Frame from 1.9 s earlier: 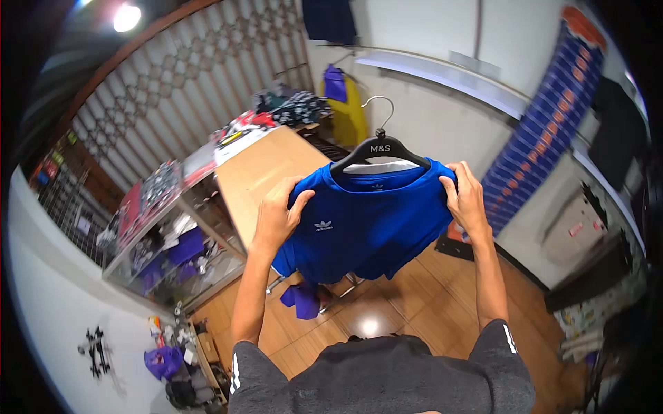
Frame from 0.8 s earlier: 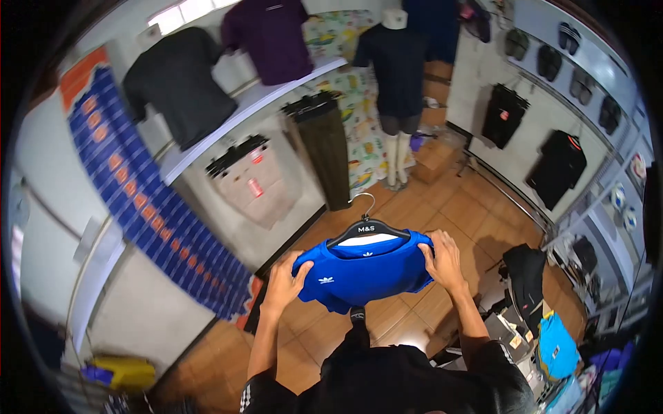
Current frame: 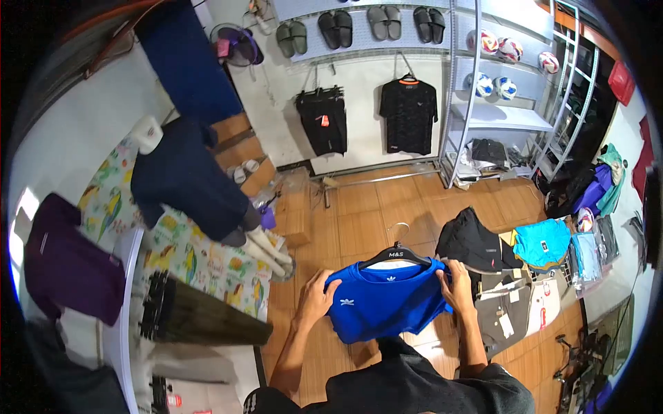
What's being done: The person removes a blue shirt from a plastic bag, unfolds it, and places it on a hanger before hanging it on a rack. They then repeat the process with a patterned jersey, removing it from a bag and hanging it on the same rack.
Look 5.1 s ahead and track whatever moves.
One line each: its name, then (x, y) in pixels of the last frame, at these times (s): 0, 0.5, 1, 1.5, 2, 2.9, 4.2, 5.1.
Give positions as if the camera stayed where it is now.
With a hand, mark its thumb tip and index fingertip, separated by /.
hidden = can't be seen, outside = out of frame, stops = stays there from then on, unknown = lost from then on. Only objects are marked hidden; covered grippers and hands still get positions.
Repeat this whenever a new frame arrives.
blue T-shirt on a black hanger: (387, 300) (402, 198) (401, 134) (415, 110) (423, 97) (414, 91) (412, 103) hidden
left hand: (340, 279)/(334, 275) (364, 179)/(360, 178) (378, 118)/(376, 118) (394, 97)/(392, 97) (405, 85)/(403, 86) (397, 87)/(390, 84) (396, 166)/(393, 169) (423, 262)/(421, 259)
right hand: (439, 273)/(444, 266) (439, 181)/(442, 175) (434, 125)/(437, 121) (440, 106)/(441, 104) (441, 90)/(442, 88) (434, 87)/(435, 83) (393, 235)/(393, 236) (339, 293)/(338, 290)

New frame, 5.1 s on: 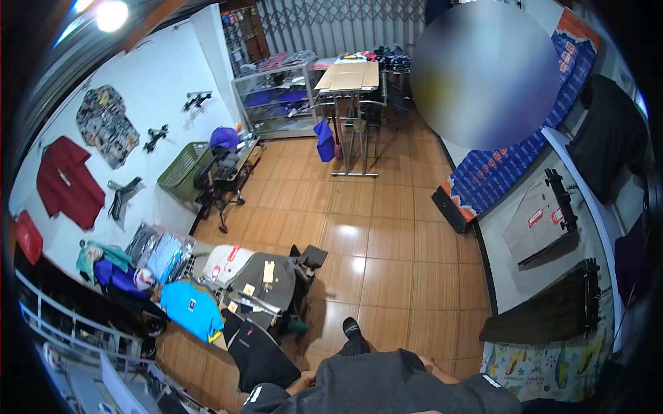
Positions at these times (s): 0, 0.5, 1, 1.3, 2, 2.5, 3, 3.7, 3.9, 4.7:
left hand: (318, 365)/(318, 370) (317, 276)/(318, 280) (309, 255)/(310, 258) (309, 237)/(311, 239) (277, 163)/(279, 165) (269, 156)/(271, 158) (265, 133)/(267, 135) (305, 79)/(307, 81) (315, 67)/(316, 68) (349, 54)/(350, 54)
right hand: (414, 360)/(413, 365) (393, 298)/(392, 303) (392, 242)/(399, 246) (379, 199)/(380, 204) (333, 162)/(334, 165) (314, 141)/(315, 143) (298, 112)/(299, 115) (321, 69)/(323, 69) (332, 66)/(335, 65) (341, 67)/(345, 66)

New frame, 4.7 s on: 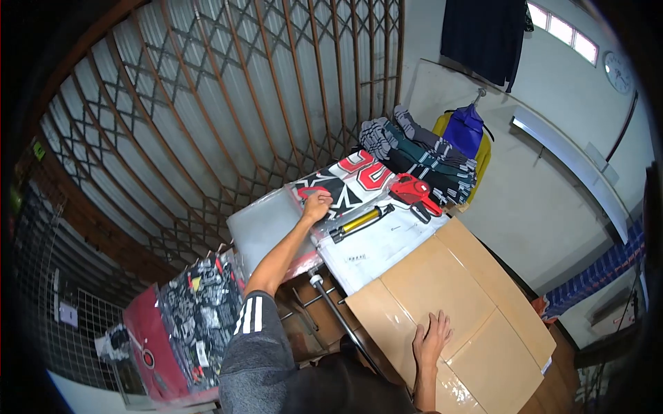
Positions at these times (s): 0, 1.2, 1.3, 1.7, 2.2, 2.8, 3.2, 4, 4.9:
red, white and black patterned jersey: (345, 183) (345, 170) (345, 169) (433, 216) (467, 323) (473, 343) stops
clear plastic garment bag: (342, 185) (340, 173) (339, 174) (430, 219) (465, 327) (471, 346) stops
left hand: (330, 200)/(329, 196) (331, 135)/(326, 131) (341, 125)/(337, 120) (430, 171)/(425, 171) (447, 362)/(433, 354) (448, 396)/(440, 373) (475, 405)/(485, 389) (490, 394)/(489, 391) (491, 393)/(488, 389)
right hand: (422, 329)/(432, 316) (426, 315)/(435, 305) (427, 318)/(436, 307) (463, 367)/(472, 357) (495, 402)/(503, 394) (502, 387)/(506, 381) (503, 385)/(497, 390) (495, 391)/(493, 391) (497, 391)/(493, 392)

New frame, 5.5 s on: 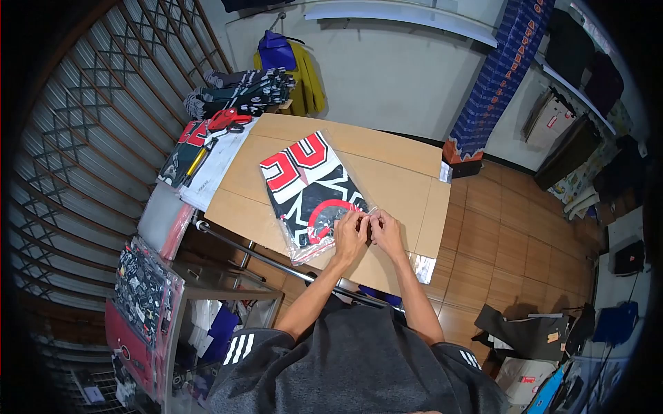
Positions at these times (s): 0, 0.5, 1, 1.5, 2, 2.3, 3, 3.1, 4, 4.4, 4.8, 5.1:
red, white and black patterned jersey: (313, 193) (314, 192) (313, 192) (312, 186) (314, 189) (314, 183) (316, 187) (316, 187) (323, 193) (333, 195) (340, 193) (342, 193)
clear plastic garment bag: (315, 197) (316, 196) (315, 198) (314, 193) (317, 194) (318, 189) (322, 192) (322, 193) (329, 199) (336, 201) (340, 195) (340, 194)
left hand: (367, 218)/(365, 218) (364, 218)/(363, 217) (358, 227)/(355, 221) (346, 209)/(341, 201) (337, 241)/(334, 230) (323, 222)/(317, 213) (333, 242)/(329, 232) (333, 239)/(329, 228) (325, 218)/(316, 206) (299, 211)/(293, 202) (282, 181)/(276, 172) (288, 170)/(286, 170)
right hand: (373, 216)/(372, 221) (371, 216)/(371, 221) (373, 216)/(373, 220) (371, 221)/(371, 224) (364, 225)/(367, 226) (370, 221)/(371, 223) (362, 223)/(374, 214) (363, 225)/(375, 213) (378, 221)/(386, 215) (392, 216)/(387, 215) (398, 206)/(398, 204) (380, 199)/(395, 202)

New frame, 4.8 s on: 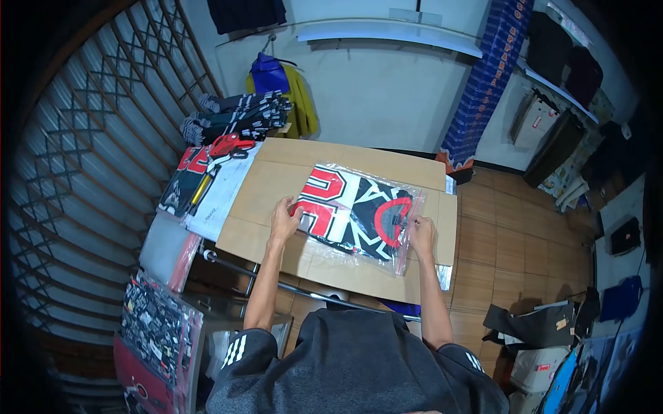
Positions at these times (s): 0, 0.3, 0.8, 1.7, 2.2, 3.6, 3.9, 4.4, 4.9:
red, white and black patterned jersey: (352, 213) (353, 213) (378, 219) (379, 220) (378, 220) (374, 206) stops
clear plastic garment bag: (357, 215) (356, 215) (355, 216) (291, 205) (220, 206) (160, 237) (161, 232) (163, 247) (166, 248)
left hand: (299, 206)/(292, 197) (300, 194)/(297, 194) (294, 193)/(295, 196) (239, 161)/(239, 166) (164, 173)/(162, 171) (109, 243)/(108, 245) (117, 228)/(117, 229) (123, 242)/(121, 241) (172, 266)/(163, 258)
right hand: (413, 222)/(412, 220) (396, 216)/(409, 218) (423, 221)/(428, 225) (412, 224)/(423, 213) (376, 213)/(392, 197) (156, 198)/(159, 196) (156, 197)/(159, 196) (159, 234)/(155, 222) (176, 255)/(170, 246)

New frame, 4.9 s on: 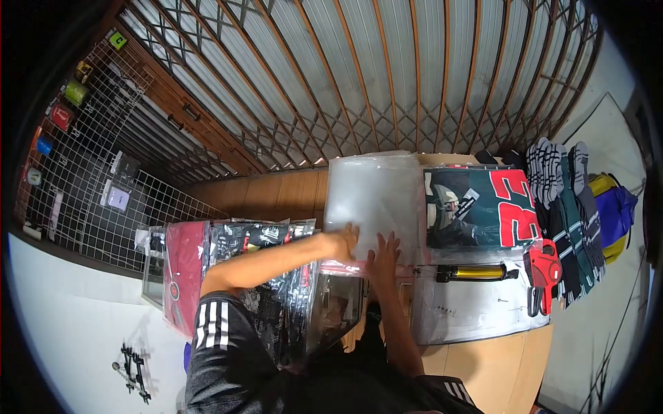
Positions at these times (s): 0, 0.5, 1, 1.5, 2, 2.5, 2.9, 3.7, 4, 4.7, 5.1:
left hand: (352, 262)/(356, 228) (361, 277)/(362, 256) (358, 296)/(367, 261) (317, 371)/(333, 338) (268, 397)/(274, 382) outside outside outside outside outside outside
right hand: (371, 252)/(379, 234) (379, 222)/(391, 206) (383, 256)/(391, 242) (362, 311)/(369, 300) (339, 397)/(344, 393) outside outside outside outside outside outside

